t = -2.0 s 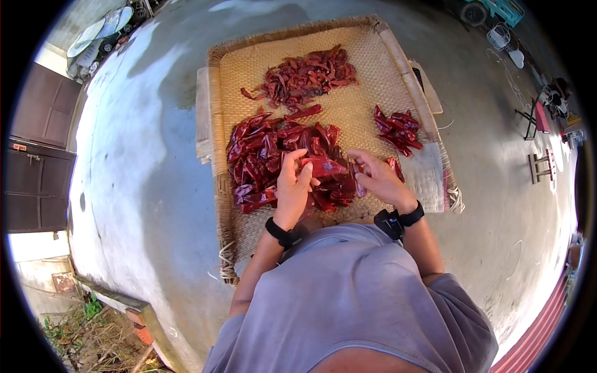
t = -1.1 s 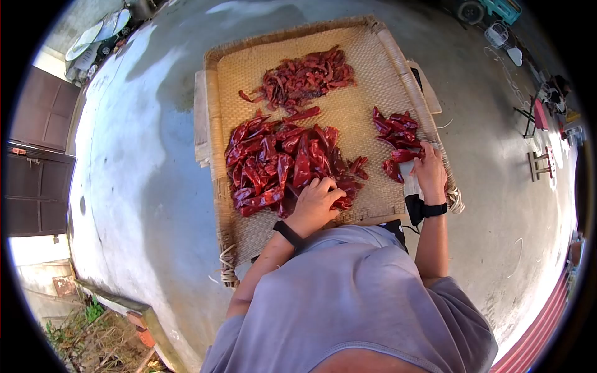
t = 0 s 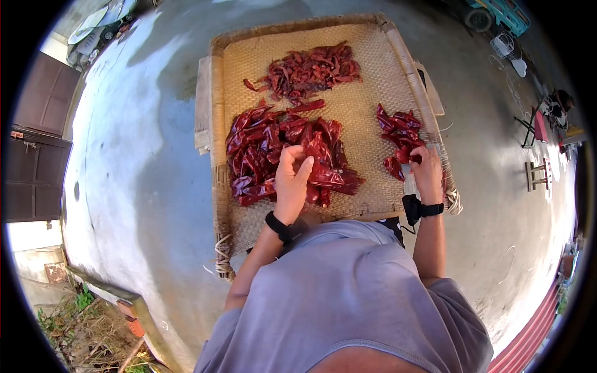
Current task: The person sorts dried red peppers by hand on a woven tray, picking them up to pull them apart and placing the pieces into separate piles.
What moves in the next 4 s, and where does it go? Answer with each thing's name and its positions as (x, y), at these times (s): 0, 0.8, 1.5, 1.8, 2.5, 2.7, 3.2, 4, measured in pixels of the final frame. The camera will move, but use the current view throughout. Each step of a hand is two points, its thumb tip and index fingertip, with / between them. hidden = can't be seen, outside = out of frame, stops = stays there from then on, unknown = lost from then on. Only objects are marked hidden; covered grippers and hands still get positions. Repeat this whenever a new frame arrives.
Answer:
wide dried red pepper: (324, 175) (325, 176) (412, 162) (410, 161) hidden hidden hidden hidden
slim dried red pepper: hidden hidden hidden hidden (347, 184) (349, 175) (411, 155) hidden
left hand: (312, 158)/(304, 149) (316, 160)/(312, 149) (327, 168)/(326, 156) (337, 174)/(336, 159) (339, 190)/(340, 178) (340, 183)/(339, 175) (336, 185)/(340, 176) (344, 176)/(342, 170)
right hand: (413, 158)/(416, 151) (388, 159)/(391, 145) (419, 167)/(422, 158) (361, 171)/(361, 158) (415, 153)/(420, 143) (359, 176)/(355, 167) (417, 152)/(420, 142) (405, 144)/(403, 138)

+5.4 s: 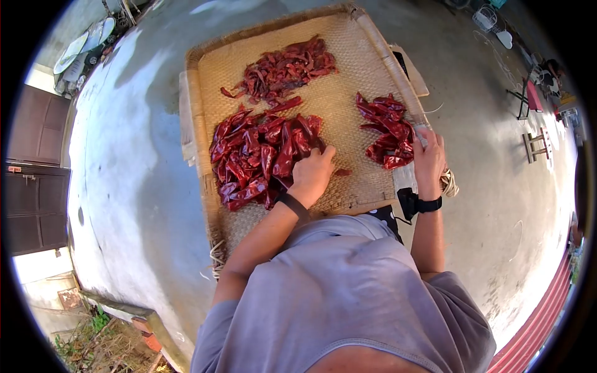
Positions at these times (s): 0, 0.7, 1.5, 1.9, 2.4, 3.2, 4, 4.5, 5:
flat dried red pepper: hidden hidden hidden (310, 125) (310, 125) (324, 126) hidden hidden hidden
pointed bright red pepper: hidden hidden hidden hidden hidden (294, 133) (294, 133) (294, 130) (370, 84)
left hand: (329, 165)/(330, 155) (301, 155)/(296, 139) (296, 155)/(284, 138) (295, 149)/(297, 142) (310, 171)/(310, 156) (312, 164)/(309, 154) (310, 170)/(310, 156) (303, 155)/(297, 153) (309, 176)/(311, 153)
right hand: (418, 139)/(421, 129) (362, 117)/(360, 109) (318, 129)/(314, 116) (325, 136)/(313, 129) (334, 111)/(322, 102) (320, 129)/(321, 127) (295, 111)/(287, 102) (300, 144)/(300, 139) (373, 94)/(377, 77)

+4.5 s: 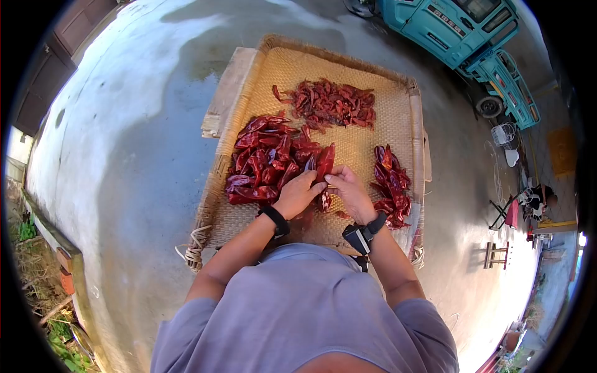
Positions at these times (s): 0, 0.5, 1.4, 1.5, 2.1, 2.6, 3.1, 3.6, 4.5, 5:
pointed bright red pepper: (326, 160) (397, 154) hidden hidden hidden hidden hidden hidden hidden hidden
plump dark red pepper: hidden hidden hidden hidden hidden hidden (331, 162) (364, 165) hidden hidden
tapered dark red pepper: hidden hidden hidden hidden hidden hidden hidden (337, 166) (336, 161) (370, 141)
left hand: (324, 185)/(317, 180) (317, 205)/(329, 187) (316, 200)/(325, 185) (316, 200)/(324, 186) (318, 191)/(315, 165) (314, 188)/(314, 172) (316, 176)/(312, 168) (324, 183)/(322, 178) (312, 193)/(319, 181) (311, 192)/(314, 183)
right hand: (327, 175)/(328, 170) (396, 163)/(405, 152) (374, 147)/(376, 140) (371, 147)/(373, 143) (338, 167)/(337, 165) (382, 159)/(386, 150) (334, 171)/(331, 155) (363, 175)/(370, 158) (343, 167)/(345, 151) (365, 154)/(361, 146)

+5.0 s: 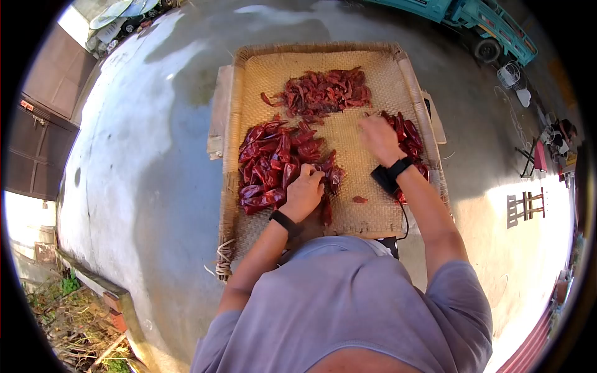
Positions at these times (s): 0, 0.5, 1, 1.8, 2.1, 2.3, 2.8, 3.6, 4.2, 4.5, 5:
dark dried red pepper: (335, 178) (353, 164) (381, 154) (381, 154) (381, 154) (381, 154) (381, 154) hidden hidden hidden hidden
glossy maroon pepper: (327, 162) (327, 162) (325, 170) (370, 137) (374, 136) (374, 136) (374, 136) hidden hidden hidden hidden
wrinkled dark red pepper: hidden hidden hidden (313, 171) (327, 168) (332, 173) (398, 149) hidden hidden hidden hidden
small dried red pepper: hidden hidden hidden hidden hidden hidden hidden hidden (312, 128) (330, 148) (367, 113)
left hand: (321, 185)/(322, 175) (319, 183)/(318, 160) (318, 178)/(315, 167) (314, 171)/(307, 163) (318, 170)/(310, 164) (321, 173)/(316, 164) (304, 158)/(302, 143) (303, 152)/(303, 133) (306, 139)/(305, 127) (323, 161)/(321, 147) (297, 162)/(287, 146)
right hand: (365, 134)/(360, 127) (360, 168)/(359, 161) (341, 169)/(332, 159) (377, 135)/(372, 128) (329, 174)/(327, 162) (342, 177)/(338, 171) (396, 154)/(397, 142) (381, 132)/(374, 124) (378, 117)/(371, 104) (333, 149)/(333, 136) (368, 119)/(371, 106)

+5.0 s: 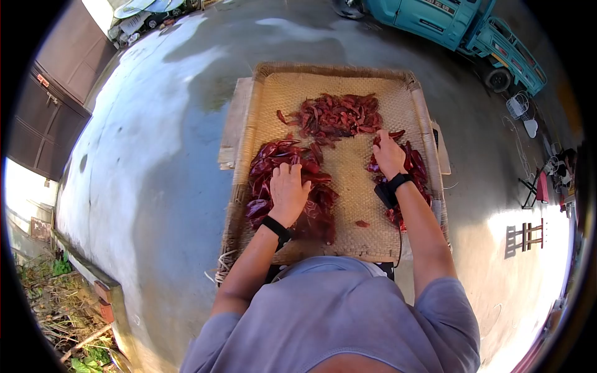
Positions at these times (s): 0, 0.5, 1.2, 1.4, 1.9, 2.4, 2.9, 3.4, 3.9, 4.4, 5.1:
small dried red pepper: (378, 141) (364, 147) hidden hidden hidden hidden hidden hidden hidden hidden hidden
shiny crimson pepper: hidden (309, 166) (363, 150) (365, 152) hidden hidden hidden hidden hidden hidden hidden
stubby dark red pepper: hidden hidden hidden (319, 166) (347, 159) hidden hidden hidden hidden hidden hidden
narrow dull red pepper: hidden hidden (314, 154) (314, 154) (314, 154) (314, 153) (344, 159) hidden hidden hidden hidden
shiny purplish pepper: hidden hidden hidden hidden hidden (318, 180) (318, 180) (318, 179) (363, 171) (384, 175) (384, 175)
left hand: (306, 183)/(298, 166) (302, 186)/(297, 180) (301, 184)/(298, 170) (300, 186)/(307, 169) (296, 186)/(303, 176) (296, 188)/(303, 178) (296, 188)/(303, 178) (296, 186)/(301, 177) (300, 185)/(302, 176) (309, 175)/(321, 174) (329, 188)/(338, 173)
right hand: (378, 147)/(382, 134) (313, 173)/(312, 159) (364, 157)/(368, 144) (322, 173)/(324, 160) (352, 160)/(350, 152) (325, 160)/(327, 149) (354, 162)/(352, 154) (326, 183)/(324, 170) (366, 181)/(372, 167) (359, 194)/(363, 180) (333, 201)/(333, 191)

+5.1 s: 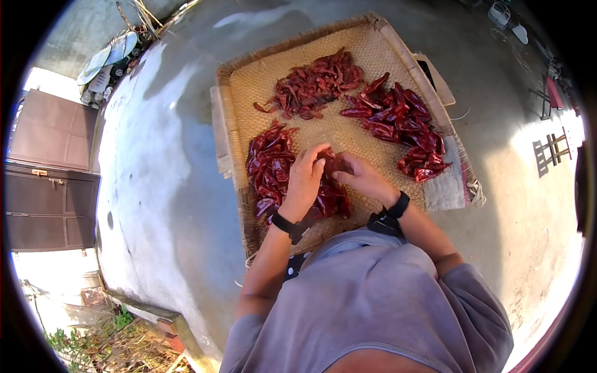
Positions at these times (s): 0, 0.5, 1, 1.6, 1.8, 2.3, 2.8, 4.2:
flattened dark red pepper: (331, 163) (334, 167) (353, 165) (401, 143) hidden hidden hidden hidden
short dried red pepper: hidden (332, 141) (332, 141) (338, 139) (341, 145) (404, 137) hidden hidden
thin glossy red pepper: hidden hidden hidden hidden hidden (315, 179) (327, 182) (381, 144)
left hand: (323, 162)/(325, 145) (321, 175)/(316, 169) (341, 172)/(335, 163) (336, 155)/(335, 153) (333, 157)/(335, 157) (316, 186)/(315, 171) (320, 188)/(315, 181) (319, 185)/(312, 170)
right hand: (332, 174)/(329, 164) (355, 165)/(358, 159) (356, 172)/(353, 159) (399, 148)/(400, 133) (377, 159)/(375, 143) (403, 139)/(402, 127) (339, 186)/(333, 175) (381, 150)/(380, 136)

